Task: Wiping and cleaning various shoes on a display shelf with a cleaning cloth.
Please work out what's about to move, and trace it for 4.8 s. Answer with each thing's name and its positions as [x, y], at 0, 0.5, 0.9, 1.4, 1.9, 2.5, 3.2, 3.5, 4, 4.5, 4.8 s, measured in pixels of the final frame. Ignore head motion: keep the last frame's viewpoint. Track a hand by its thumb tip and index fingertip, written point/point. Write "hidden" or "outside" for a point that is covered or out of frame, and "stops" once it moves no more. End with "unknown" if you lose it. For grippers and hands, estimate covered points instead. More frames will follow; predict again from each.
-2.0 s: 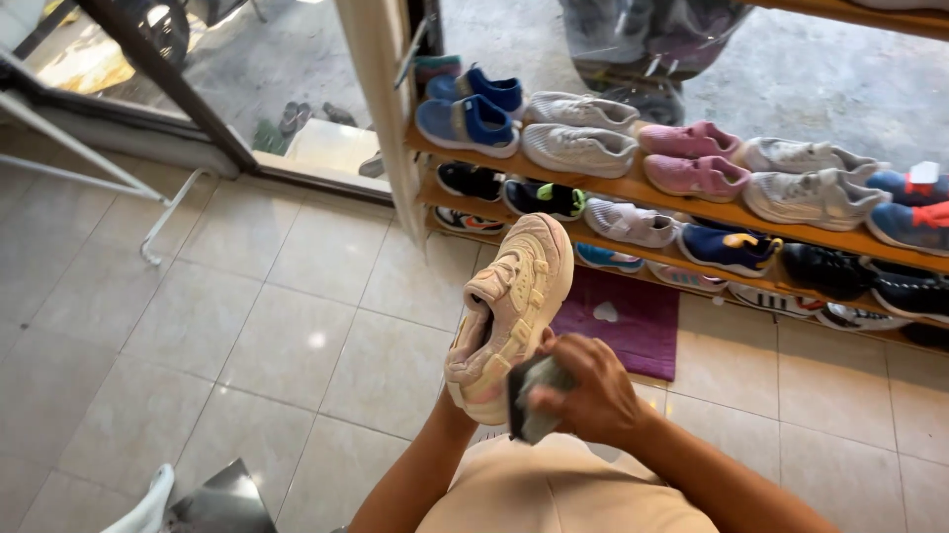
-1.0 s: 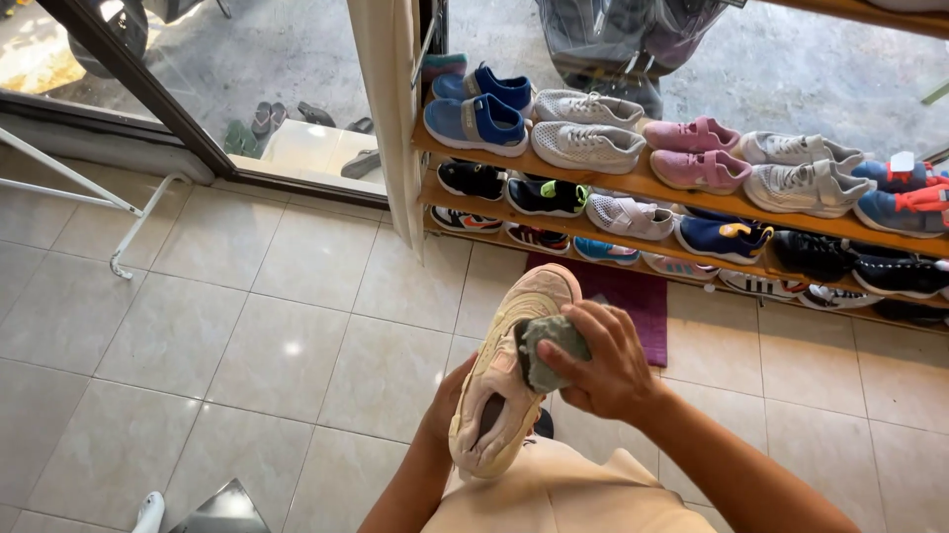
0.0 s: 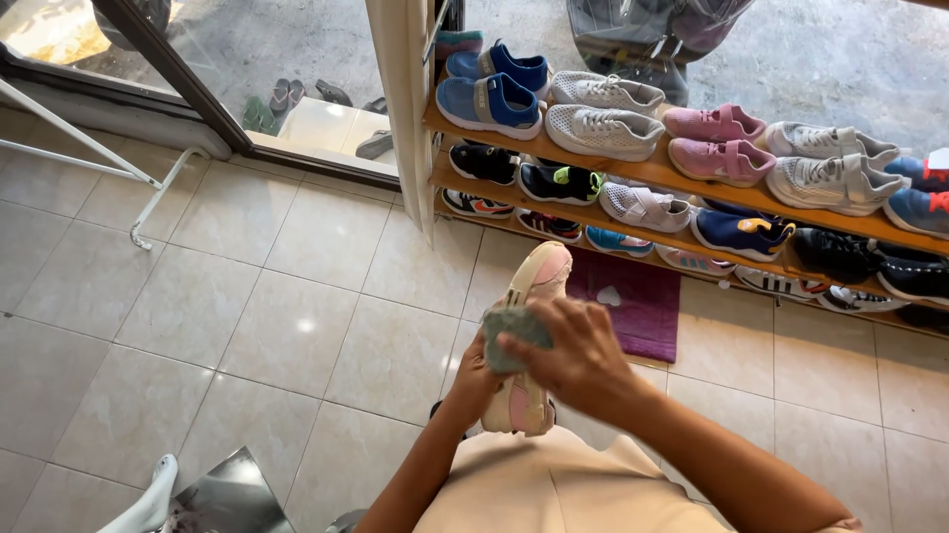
beige and pink sneaker: [528, 333] [531, 355] [498, 306] [524, 336] [529, 348] [514, 303] [512, 313] [484, 295] [443, 297] [497, 265] [577, 175]
gray-green cleaning brush: [513, 338] [544, 278] [509, 335] [592, 324] [602, 271] [563, 268] [551, 243] [494, 326] [469, 380] [571, 343] [727, 233]
left hand: [515, 347]/[510, 325] [530, 354]/[511, 312] [478, 312]/[481, 293] [489, 318]/[537, 328] [493, 336]/[519, 319] [525, 356]/[469, 310] [518, 365]/[466, 322] [503, 351]/[445, 312] [412, 286]/[452, 275] [456, 267]/[497, 257] [533, 203]/[561, 186]
right hand: [519, 357]/[498, 343] [553, 299]/[542, 272] [515, 356]/[508, 325] [583, 341]/[581, 331] [613, 292]/[608, 270] [565, 303]/[551, 274] [547, 281]/[538, 250] [507, 344]/[500, 310] [479, 392]/[455, 376] [527, 375]/[564, 296] [649, 268]/[709, 197]

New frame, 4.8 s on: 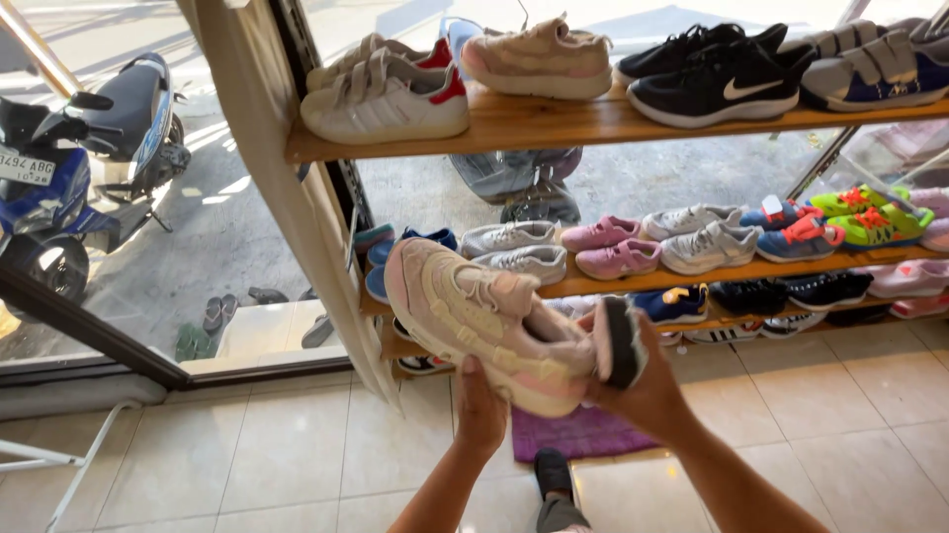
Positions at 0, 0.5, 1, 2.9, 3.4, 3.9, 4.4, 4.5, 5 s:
beige and pink sneaker: [489, 326] [555, 159] [553, 138] [563, 117] stops
beige and pink sneaker: [537, 62] [537, 62] [523, 66] [558, 227] [467, 358] [457, 395] [408, 399] [421, 399] [408, 420]
gray-green cleaning brush: [618, 342] [673, 75] [584, 77] hidden [474, 376] [438, 320] [456, 405] [455, 350] [449, 497]
left hand: [464, 358]/[484, 332] [556, 190]/[558, 178] [559, 155]/[551, 156] [570, 277]/[522, 236] [474, 406]/[430, 356] [447, 434]/[434, 390] [382, 432]/[411, 394] [389, 437]/[417, 401] [385, 448]/[417, 413]
right hand: [572, 393]/[593, 317] [658, 127]/[644, 65] [593, 106]/[575, 61] unknown

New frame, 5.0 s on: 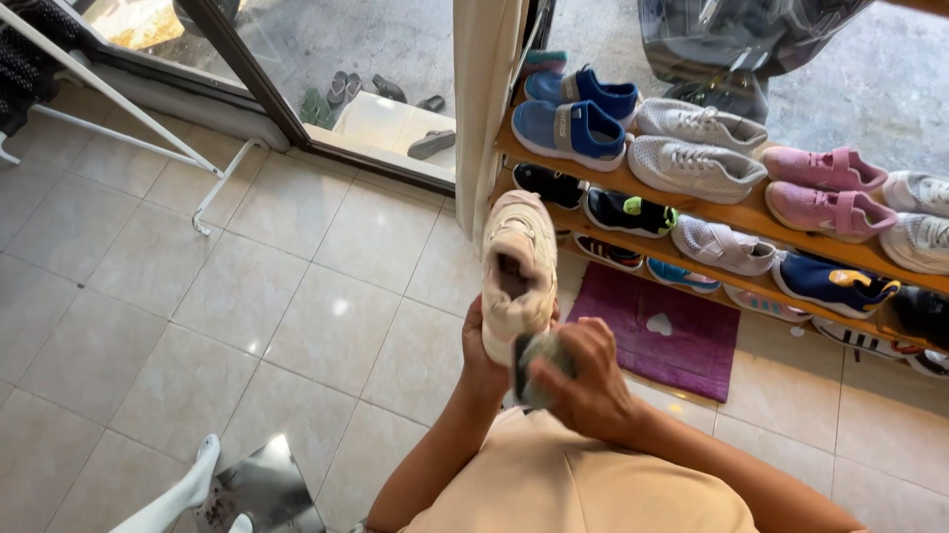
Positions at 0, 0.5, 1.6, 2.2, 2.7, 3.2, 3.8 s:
beige and pink sneaker: [519, 278] [492, 302] [549, 362] [541, 367] [534, 380] [511, 338] [569, 272]
gray-green cleaning brush: [540, 370] [533, 339] [604, 342] [566, 347] [593, 272] [537, 393] [629, 387]
left hand: [486, 294]/[529, 275] [485, 324]/[498, 300] [491, 347]/[529, 340] [510, 360]/[548, 354] [495, 367]/[522, 370] [481, 346]/[524, 335] [550, 282]/[531, 243]
right hand: [547, 363]/[541, 341] [530, 363]/[510, 347] [577, 370]/[616, 307] [569, 368]/[558, 339] [590, 291]/[584, 251] [559, 390]/[539, 364] [614, 399]/[678, 351]

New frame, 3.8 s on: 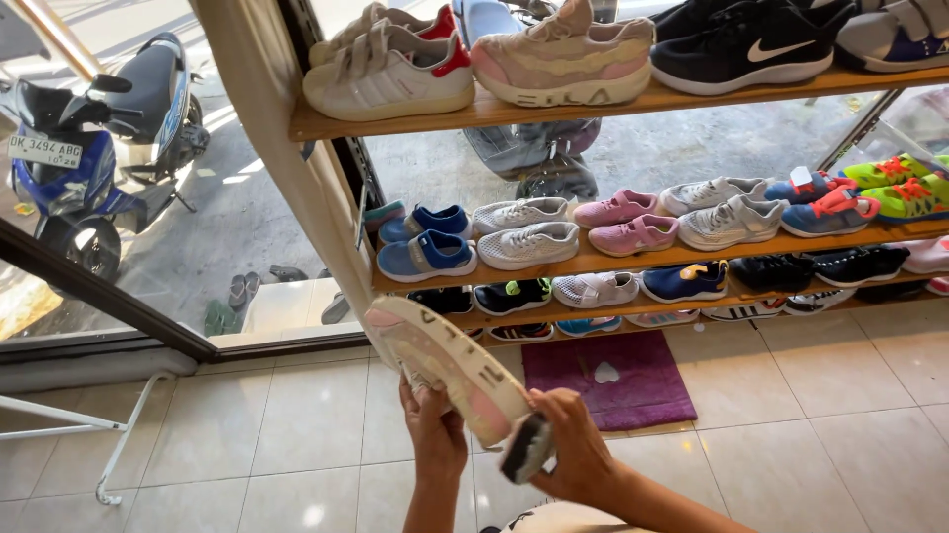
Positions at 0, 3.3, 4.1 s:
beige and pink sneaker: [448, 370] [548, 42] hidden
gray-green cleaning brush: [526, 447] hidden [609, 328]
blue slip-on shoe with gray strap: [427, 256] [424, 265] [429, 280]
left hand: [438, 385]/[417, 358] [490, 282]/[457, 269] [475, 305]/[464, 303]
right hand: [527, 464]/[542, 398] [656, 176]/[685, 148] [591, 328]/[601, 301]

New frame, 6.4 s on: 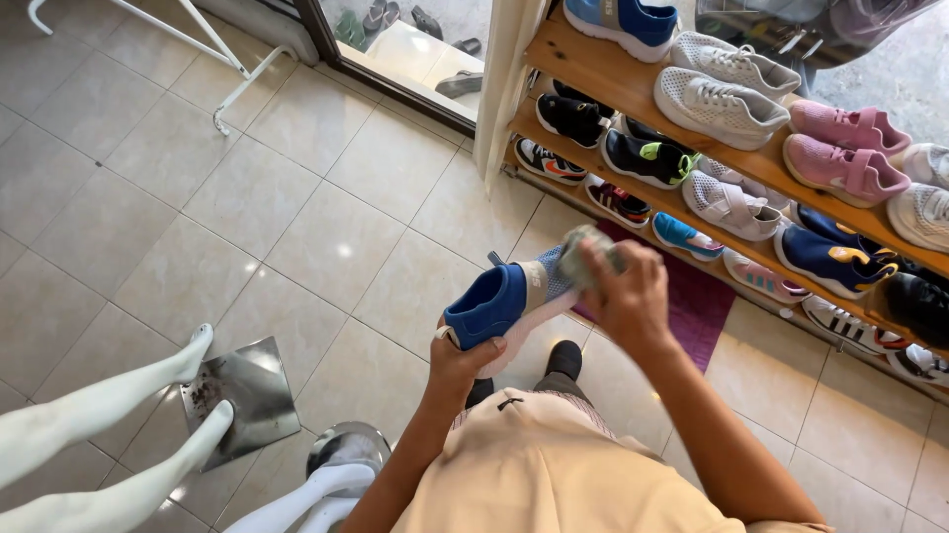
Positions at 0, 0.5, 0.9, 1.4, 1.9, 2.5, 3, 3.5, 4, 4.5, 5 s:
gray-green cleaning brush: [587, 259] [578, 282] [571, 283] [569, 278] [580, 249] [548, 309] [612, 234] [600, 280] [568, 295] [592, 281] [673, 216]
blue slip-on shoe with gray strap: [512, 301] [514, 296] [521, 297] [550, 311] [551, 333] [535, 307] [542, 313] [510, 280] [545, 248] [566, 211] [631, 220]
left hand: [502, 343]/[484, 312] [504, 345]/[480, 310] [511, 353]/[476, 297] [522, 353]/[519, 325] [521, 363]/[523, 339] [516, 359]/[482, 312] [519, 365]/[476, 313] [517, 330]/[446, 287] [537, 294]/[508, 267] [555, 253]/[542, 242] [576, 239]/[612, 247]
right hand: [574, 298]/[577, 259] [560, 301]/[551, 279] [586, 292]/[591, 261] [573, 306]/[563, 268] [576, 281]/[573, 247] [556, 339]/[543, 306] [602, 269]/[609, 238] [578, 296]/[596, 256] [569, 324]/[578, 278] [606, 313]/[590, 263] [653, 235]/[659, 221]

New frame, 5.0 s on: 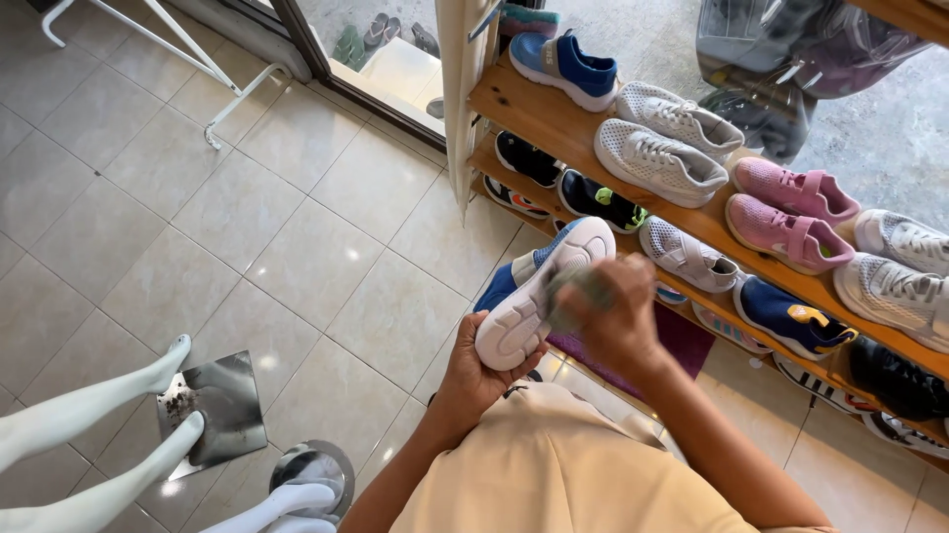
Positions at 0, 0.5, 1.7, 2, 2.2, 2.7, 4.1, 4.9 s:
gray-green cleaning brush: [575, 293] [587, 319] [614, 173] [598, 138] [595, 107] [584, 105] [622, 375] [600, 402]
blue slip-on shoe with gray strap: [540, 292] [583, 289] [490, 122] [505, 98] [513, 97] [521, 100] [544, 97] [544, 97]
blue slip-on shoe with gray strap: [564, 68] [564, 68] [564, 68] [564, 68] [564, 68] [549, 78] [599, 295] [541, 407]
left hand: [481, 310]/[522, 316] [517, 313]/[541, 317] [532, 175]/[504, 160] [549, 160]/[541, 138] [548, 159]/[549, 140] [557, 155]/[553, 147] [576, 294]/[611, 305] [521, 396]/[571, 428]
right hand: [557, 310]/[559, 299] [588, 307]/[590, 305] [608, 174]/[620, 152] [591, 147]/[611, 119] [593, 134]/[613, 85] [580, 124]/[595, 83] [598, 392]/[644, 328] [593, 410]/[580, 397]

